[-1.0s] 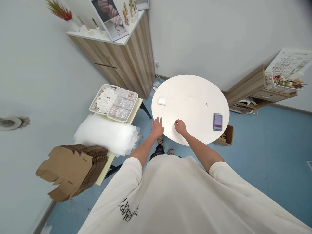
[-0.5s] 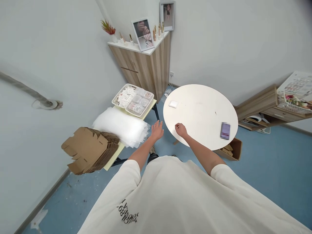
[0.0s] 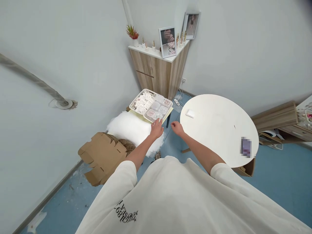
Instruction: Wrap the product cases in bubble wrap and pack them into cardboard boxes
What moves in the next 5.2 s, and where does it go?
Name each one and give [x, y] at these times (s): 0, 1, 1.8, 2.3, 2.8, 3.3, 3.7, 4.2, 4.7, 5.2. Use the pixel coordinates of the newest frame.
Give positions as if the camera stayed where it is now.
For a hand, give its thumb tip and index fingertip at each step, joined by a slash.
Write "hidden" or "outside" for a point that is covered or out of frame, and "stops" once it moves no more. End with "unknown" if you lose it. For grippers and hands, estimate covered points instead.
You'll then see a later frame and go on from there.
brown cardboard mailer box: [103, 156] [102, 151] [104, 153] [101, 149] [110, 115] [187, 108] [216, 130] [214, 133] [210, 133] [209, 129]
left hand: [163, 127]/[163, 120] [110, 143]/[113, 137] [114, 146]/[113, 142] [107, 144]/[106, 140] [119, 117]/[115, 112] [184, 113]/[185, 106] [212, 135]/[212, 132] [206, 142]/[209, 138] [201, 139]/[205, 137] [203, 136]/[204, 135]
right hand: [172, 125]/[171, 125] [121, 144]/[118, 139] [122, 144]/[119, 142] [118, 141]/[116, 135] [129, 115]/[130, 116] [196, 112]/[196, 114] [223, 137]/[223, 138] [226, 142]/[226, 138] [210, 146]/[212, 141] [211, 140]/[209, 140]

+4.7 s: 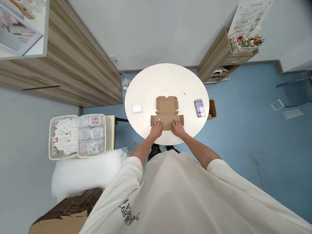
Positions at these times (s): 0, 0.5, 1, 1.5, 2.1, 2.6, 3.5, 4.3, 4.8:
left hand: [161, 130]/[163, 124] [161, 126]/[162, 122] [160, 124]/[162, 122] [159, 125]/[162, 121] [160, 124]/[162, 121] [153, 124]/[157, 116] [159, 121]/[159, 113] [158, 119]/[156, 119] [156, 119]/[156, 121]
right hand: [172, 130]/[171, 123] [169, 124]/[169, 123] [167, 111]/[167, 109] [164, 108]/[167, 102] [164, 125]/[166, 111] stops

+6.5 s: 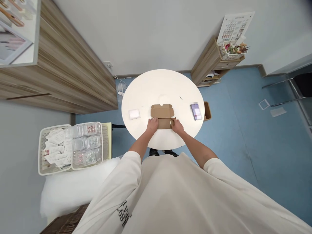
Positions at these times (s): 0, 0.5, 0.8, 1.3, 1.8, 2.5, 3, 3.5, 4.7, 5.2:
white bubble-wrapped case: [134, 114] [134, 114] [134, 114] [134, 114] [134, 114] [134, 113] [135, 114] [145, 116] [164, 123] [164, 123]
left hand: [157, 130]/[159, 119] [156, 130]/[159, 119] [155, 130]/[159, 119] [157, 131]/[159, 118] [157, 131]/[159, 118] [138, 115]/[134, 112] [135, 115]/[131, 116] [142, 117]/[139, 117] [151, 114]/[148, 113] [152, 109]/[155, 114]
right hand: [173, 125]/[173, 120] [169, 123]/[171, 120] [169, 123]/[171, 126] [170, 124]/[172, 125] [169, 124]/[171, 123] [167, 129]/[166, 118] [167, 129]/[166, 118] [167, 129]/[167, 119] [168, 122]/[171, 115] [174, 110]/[171, 113]

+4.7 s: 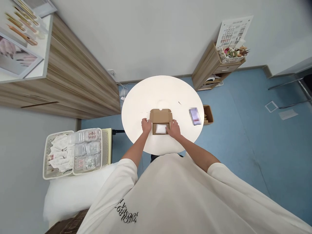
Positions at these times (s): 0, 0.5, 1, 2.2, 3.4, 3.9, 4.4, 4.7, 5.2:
brown cardboard mailer box: [161, 122] [161, 121] [162, 122] [161, 127] [163, 122] [163, 122] [163, 122] [164, 122] [163, 129]
left hand: [149, 120]/[147, 119] [150, 115]/[153, 119] [147, 113]/[153, 119] [154, 134]/[155, 127] [155, 122]/[155, 119] [154, 123]/[156, 119] [155, 132]/[155, 120] [155, 130]/[155, 119] [156, 138]/[157, 132]
right hand: [166, 127]/[169, 120] [172, 116]/[169, 118] [178, 113]/[171, 116] [169, 135]/[167, 129] [172, 123]/[171, 119] [172, 123]/[171, 118] [169, 130]/[172, 120] [168, 128]/[171, 118] [170, 137]/[170, 131]

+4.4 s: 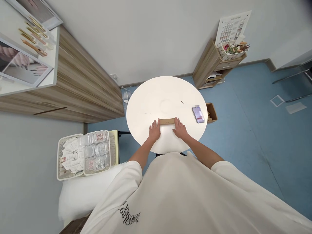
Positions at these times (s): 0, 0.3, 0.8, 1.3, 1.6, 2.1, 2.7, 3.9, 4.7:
brown cardboard mailer box: [167, 122] [168, 121] [168, 128] [168, 130] [174, 133] [191, 129] [223, 122] hidden hidden
left hand: [159, 132]/[159, 120] [160, 129]/[159, 119] [161, 138]/[162, 131] [162, 139]/[164, 133] [169, 141]/[170, 135] [186, 138]/[186, 130] [216, 130]/[217, 123] [196, 130]/[198, 123] [163, 137]/[162, 130]
right hand: [174, 129]/[175, 119] [173, 127]/[175, 117] [175, 136]/[174, 130] [173, 137]/[173, 133] [179, 142]/[179, 136] [196, 137]/[197, 131] [228, 130]/[229, 125] [206, 128]/[204, 124] [173, 133]/[170, 129]

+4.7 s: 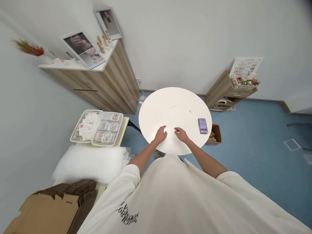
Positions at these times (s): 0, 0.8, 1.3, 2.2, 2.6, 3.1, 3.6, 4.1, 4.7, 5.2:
small clear plastic case: hidden hidden hidden [115, 125] [135, 123] [165, 125] [176, 130] stops
left hand: [166, 132]/[167, 126] [144, 136]/[146, 132] [112, 131]/[114, 126] [112, 129]/[113, 123] [131, 127]/[133, 122] [163, 131]/[164, 125] [175, 134]/[175, 130] [174, 136]/[173, 131] [173, 130]/[173, 129] [172, 127]/[173, 128]
right hand: [176, 132]/[174, 129] [153, 133]/[150, 130] [121, 132]/[120, 128] [119, 128]/[118, 125] [138, 127]/[137, 124] [169, 129]/[168, 126] [180, 134]/[178, 131] [180, 136]/[178, 132] [179, 131]/[177, 130] [178, 127]/[177, 130]

